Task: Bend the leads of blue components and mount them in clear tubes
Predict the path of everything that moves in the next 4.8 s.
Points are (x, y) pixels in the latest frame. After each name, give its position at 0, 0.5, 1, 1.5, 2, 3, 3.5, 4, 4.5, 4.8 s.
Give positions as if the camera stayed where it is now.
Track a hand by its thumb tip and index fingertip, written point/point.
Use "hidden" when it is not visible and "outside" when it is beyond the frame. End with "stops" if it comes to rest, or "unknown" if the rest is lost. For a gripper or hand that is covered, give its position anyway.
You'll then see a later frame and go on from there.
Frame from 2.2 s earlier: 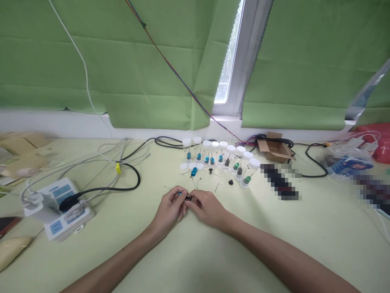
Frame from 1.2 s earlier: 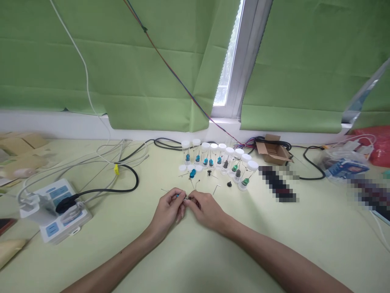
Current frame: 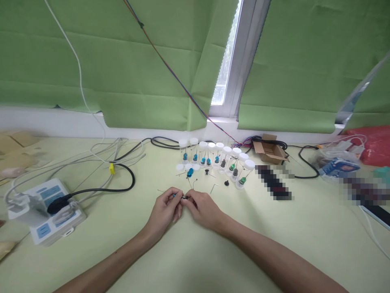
right hand: (185, 201)/(185, 205) (186, 204)/(184, 201) (184, 204)/(183, 197) (185, 200)/(185, 205) (185, 201)/(185, 203) (185, 201)/(187, 207) (185, 205)/(183, 201) (183, 205)/(183, 199) (184, 201)/(185, 205) (183, 205)/(183, 200)

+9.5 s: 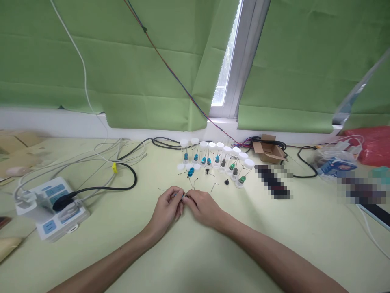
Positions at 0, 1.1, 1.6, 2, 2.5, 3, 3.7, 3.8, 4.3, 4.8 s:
right hand: (186, 199)/(188, 206) (185, 204)/(185, 201) (185, 205)/(185, 199) (186, 200)/(186, 200) (188, 198)/(187, 202) (187, 198)/(186, 200) (186, 200)/(185, 197) (187, 199)/(187, 200) (187, 202)/(185, 197) (185, 202)/(185, 193)

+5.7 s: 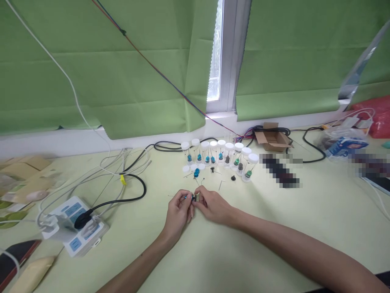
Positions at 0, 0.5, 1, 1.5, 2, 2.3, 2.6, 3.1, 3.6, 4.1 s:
right hand: (196, 204)/(194, 198) (195, 200)/(195, 203) (196, 201)/(195, 201) (196, 204)/(193, 199) (195, 201)/(193, 200) (196, 203)/(195, 201) (195, 201)/(197, 207) (196, 203)/(196, 204) (195, 205)/(193, 200) (195, 201)/(198, 207)

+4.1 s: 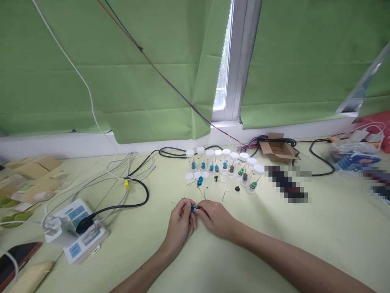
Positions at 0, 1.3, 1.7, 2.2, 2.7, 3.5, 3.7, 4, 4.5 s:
right hand: (198, 210)/(201, 217) (199, 211)/(200, 217) (198, 215)/(197, 209) (198, 213)/(197, 212) (198, 211)/(199, 216) (198, 211)/(199, 215) (198, 212)/(198, 213) (199, 214)/(198, 211) (197, 214)/(197, 210)

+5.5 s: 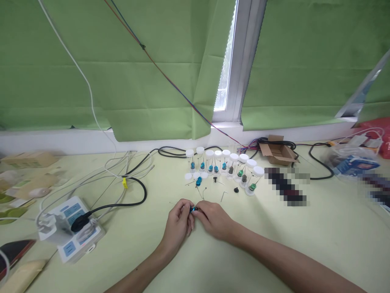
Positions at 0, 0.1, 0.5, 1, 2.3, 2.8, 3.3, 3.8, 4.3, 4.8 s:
blue component with thin leads: (193, 209) (193, 209) (192, 209) (192, 209) (193, 210) (193, 210) (189, 206) (187, 204) (189, 198) (189, 197)
right hand: (196, 212)/(198, 218) (196, 212)/(197, 217) (197, 215)/(196, 212) (196, 216)/(195, 211) (197, 213)/(199, 217) stops

